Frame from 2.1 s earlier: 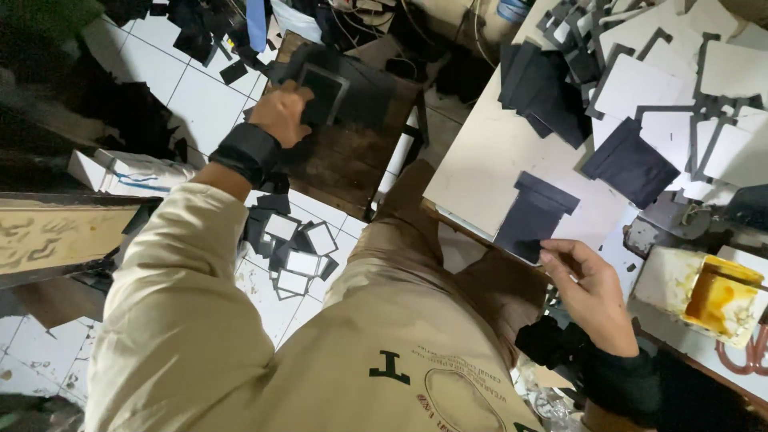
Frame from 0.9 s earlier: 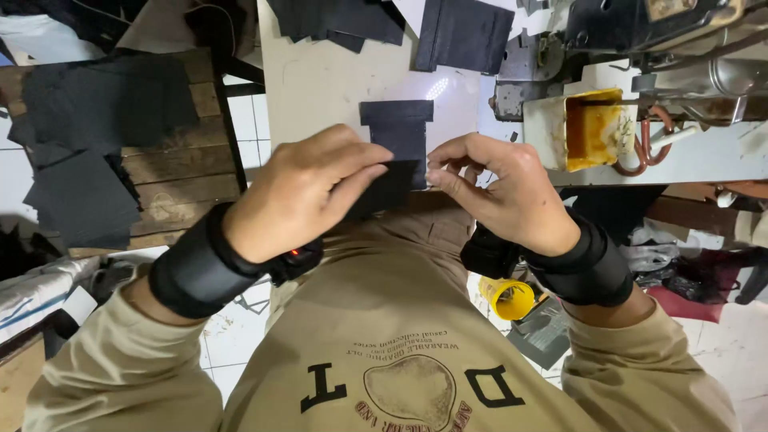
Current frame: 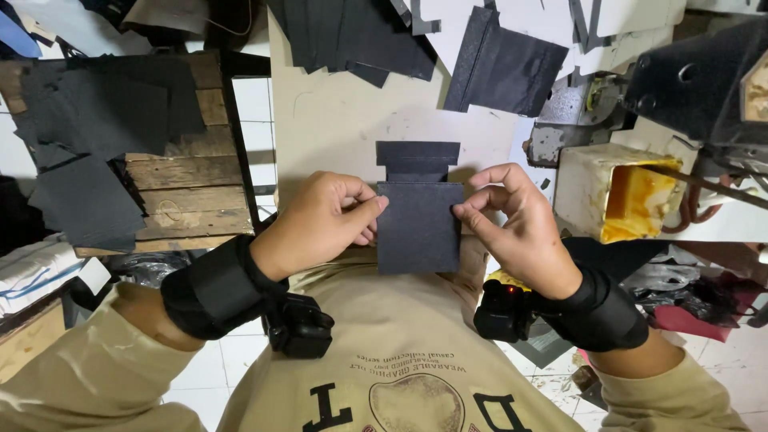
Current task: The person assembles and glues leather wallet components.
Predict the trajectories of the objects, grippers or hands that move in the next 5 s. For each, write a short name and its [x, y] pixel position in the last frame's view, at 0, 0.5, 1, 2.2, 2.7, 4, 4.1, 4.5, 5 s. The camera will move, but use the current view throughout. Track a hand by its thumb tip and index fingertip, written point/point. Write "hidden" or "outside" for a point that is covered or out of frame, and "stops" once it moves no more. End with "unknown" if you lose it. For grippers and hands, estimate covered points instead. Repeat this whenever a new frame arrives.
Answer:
black square lining sheet: [419, 228] [419, 220] [419, 218] [419, 220] [418, 220] [415, 222] [412, 218] [413, 212] [416, 211]
left hand: [385, 205]/[378, 221] [388, 193]/[378, 210] [388, 193]/[375, 212] [386, 194]/[378, 211] [386, 195]/[378, 210] [387, 191]/[373, 214] [386, 190]/[365, 214] [383, 212]/[365, 207] [384, 228]/[392, 185]
right hand: [464, 211]/[473, 183] [462, 210]/[461, 197] [460, 207]/[462, 197] [457, 204]/[455, 188] [455, 204]/[454, 187] [454, 205]/[450, 186] [453, 206]/[449, 187] [449, 212]/[446, 184] [448, 212]/[446, 181]

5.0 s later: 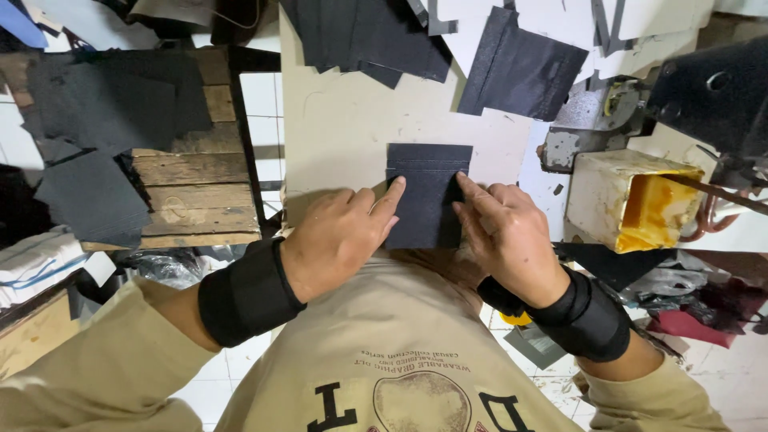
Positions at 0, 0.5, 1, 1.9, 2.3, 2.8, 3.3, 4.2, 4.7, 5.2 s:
black T-shaped leather pocket piece: [428, 158] [433, 166] [427, 163] [431, 160] [441, 156] [455, 187] [420, 208] [391, 238] stops
black square lining sheet: [425, 209] [428, 214] [422, 211] [422, 205] [423, 201] [444, 242] [402, 291] [392, 315] [395, 315] [400, 321]
left hand: [392, 226]/[401, 182] [392, 219]/[401, 179] [401, 198]/[385, 200] [395, 215]/[391, 179] [400, 194]/[406, 135] [424, 236]/[420, 182] [322, 282]/[320, 260] [319, 302]/[307, 297] [323, 302]/[311, 297] [328, 307]/[313, 306]
right hand: [458, 210]/[456, 178] [467, 207]/[461, 185] [456, 201]/[459, 188] [459, 239]/[463, 181] [458, 232]/[466, 196] [475, 227]/[478, 203] [462, 257]/[465, 250] [464, 277]/[463, 247] [465, 256]/[467, 254] [466, 261]/[460, 248]

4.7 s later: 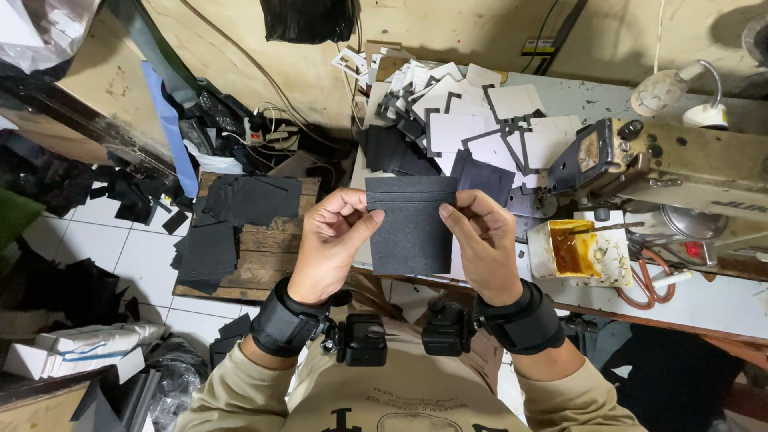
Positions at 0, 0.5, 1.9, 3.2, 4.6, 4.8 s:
black T-shaped leather pocket piece: [410, 191] [411, 188] [416, 197] [422, 185] [392, 189] [393, 189]
black square lining sheet: [410, 238] [413, 240] [417, 245] [418, 235] [393, 235] [394, 235]
left hand: [379, 217]/[377, 206] [381, 218]/[377, 208] [377, 219]/[377, 213] [381, 214]/[375, 178] [360, 215]/[361, 206] [361, 217]/[362, 207]
right hand: [444, 209]/[445, 210] [444, 212]/[441, 202] [454, 213]/[455, 208] [452, 211]/[452, 199] [425, 205]/[427, 201] [427, 206]/[430, 202]

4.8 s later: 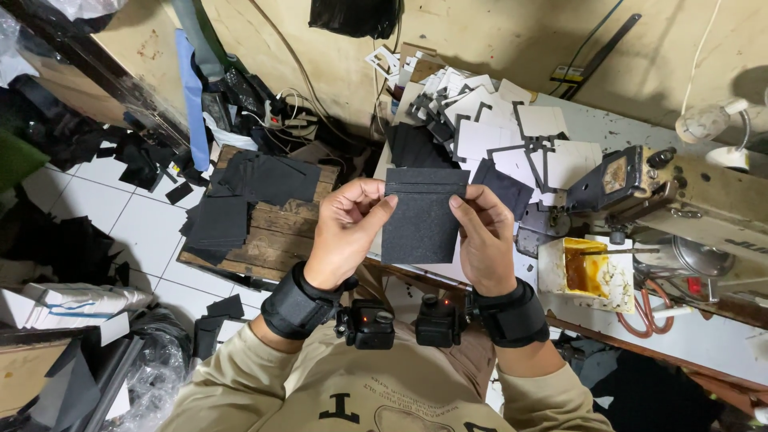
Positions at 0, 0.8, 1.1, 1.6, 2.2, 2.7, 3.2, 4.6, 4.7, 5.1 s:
black T-shaped leather pocket piece: [426, 181] [430, 184] [431, 181] [438, 173] [447, 164] [432, 187] [407, 235] hidden hidden hidden
black square lining sheet: [420, 226] [423, 229] [423, 227] [428, 217] [434, 204] [425, 232] [409, 269] hidden hidden hidden
left hand: [392, 203]/[395, 193] [396, 202]/[398, 196] [403, 203]/[399, 188] [416, 232]/[415, 205] [420, 233]/[422, 209] [408, 241]/[410, 232] [392, 243]/[395, 214] [208, 359]/[208, 363] [212, 344]/[211, 349] [271, 268]/[265, 279]
right hand: [456, 203]/[459, 198] [457, 205]/[460, 206] [457, 204]/[458, 204] [447, 213]/[479, 168] [435, 238]/[470, 184] [452, 240]/[449, 222] [431, 241]/[454, 259] [405, 231]/[421, 269] [419, 237]/[424, 268] [506, 255]/[496, 280]

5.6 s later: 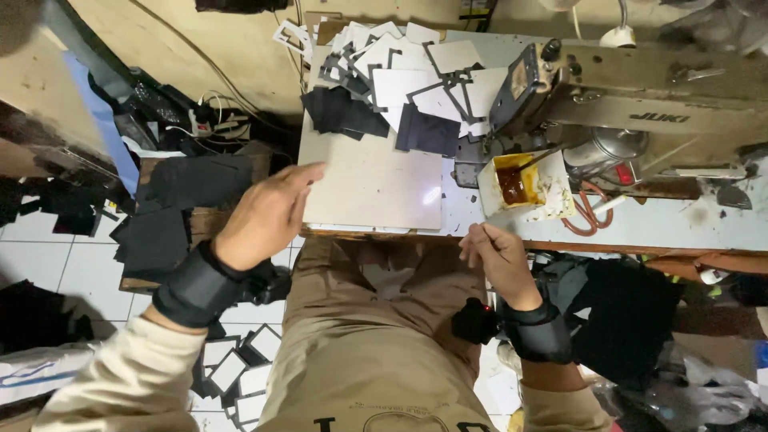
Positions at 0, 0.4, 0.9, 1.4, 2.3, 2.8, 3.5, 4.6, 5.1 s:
white rounded card template: hidden hidden [472, 107] [479, 102] [484, 98] [445, 110] [452, 137] [343, 140] [337, 156]
black leather wallet panel with white backing: [427, 131] [427, 131] [427, 131] [427, 131] [427, 131] [427, 131] [427, 131] [345, 186] [340, 202]
black leather pocket piece and black-edged white card: hidden hidden hidden hidden hidden hidden hidden [406, 168] [413, 152]
left hand: [308, 188]/[318, 166] [411, 114]/[415, 95] [460, 134]/[463, 100] [467, 122]/[466, 98] [473, 99]/[482, 73] [426, 121]/[425, 108] [429, 148]/[430, 126] [340, 151]/[350, 142] [335, 167]/[341, 154]
right hand: [474, 228]/[464, 248] [494, 226]/[484, 237] [511, 239]/[505, 245] [507, 242]/[503, 248] [495, 244]/[492, 248] [471, 243]/[467, 247] [457, 243]/[455, 250] [423, 167]/[430, 151] [438, 160]/[451, 147]

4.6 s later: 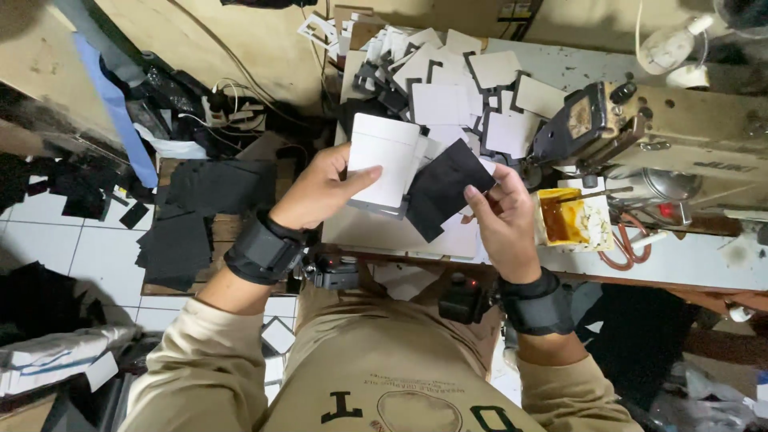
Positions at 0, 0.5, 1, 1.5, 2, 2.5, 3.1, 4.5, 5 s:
white rounded card template: [383, 160] [375, 175] [384, 192] [395, 179] [407, 167] [402, 177] [364, 169] [432, 138] [432, 138]
black leather wallet panel with white backing: [382, 206] [375, 222] [395, 234] [446, 183] [403, 192] [409, 194] [412, 177] [405, 203] [405, 203]
black leather pocket piece and black-edged white card: [448, 188] [462, 174] [439, 182] [469, 161] [483, 160] [448, 201] [410, 211] [389, 224] [389, 224]
left hand: [379, 172]/[389, 160] [373, 188]/[378, 172] [396, 202]/[397, 185] [414, 209]/[430, 183] [389, 183]/[389, 170] [389, 196]/[389, 187] [355, 158]/[354, 148] [448, 104]/[460, 97] [366, 203]/[386, 196]
right hand: [468, 189]/[475, 170] [488, 185]/[503, 172] [466, 193]/[480, 178] [471, 188]/[491, 177] [501, 183]/[514, 171] [476, 197]/[486, 187] [426, 213]/[418, 198] [642, 269]/[642, 247] [656, 272]/[669, 273]

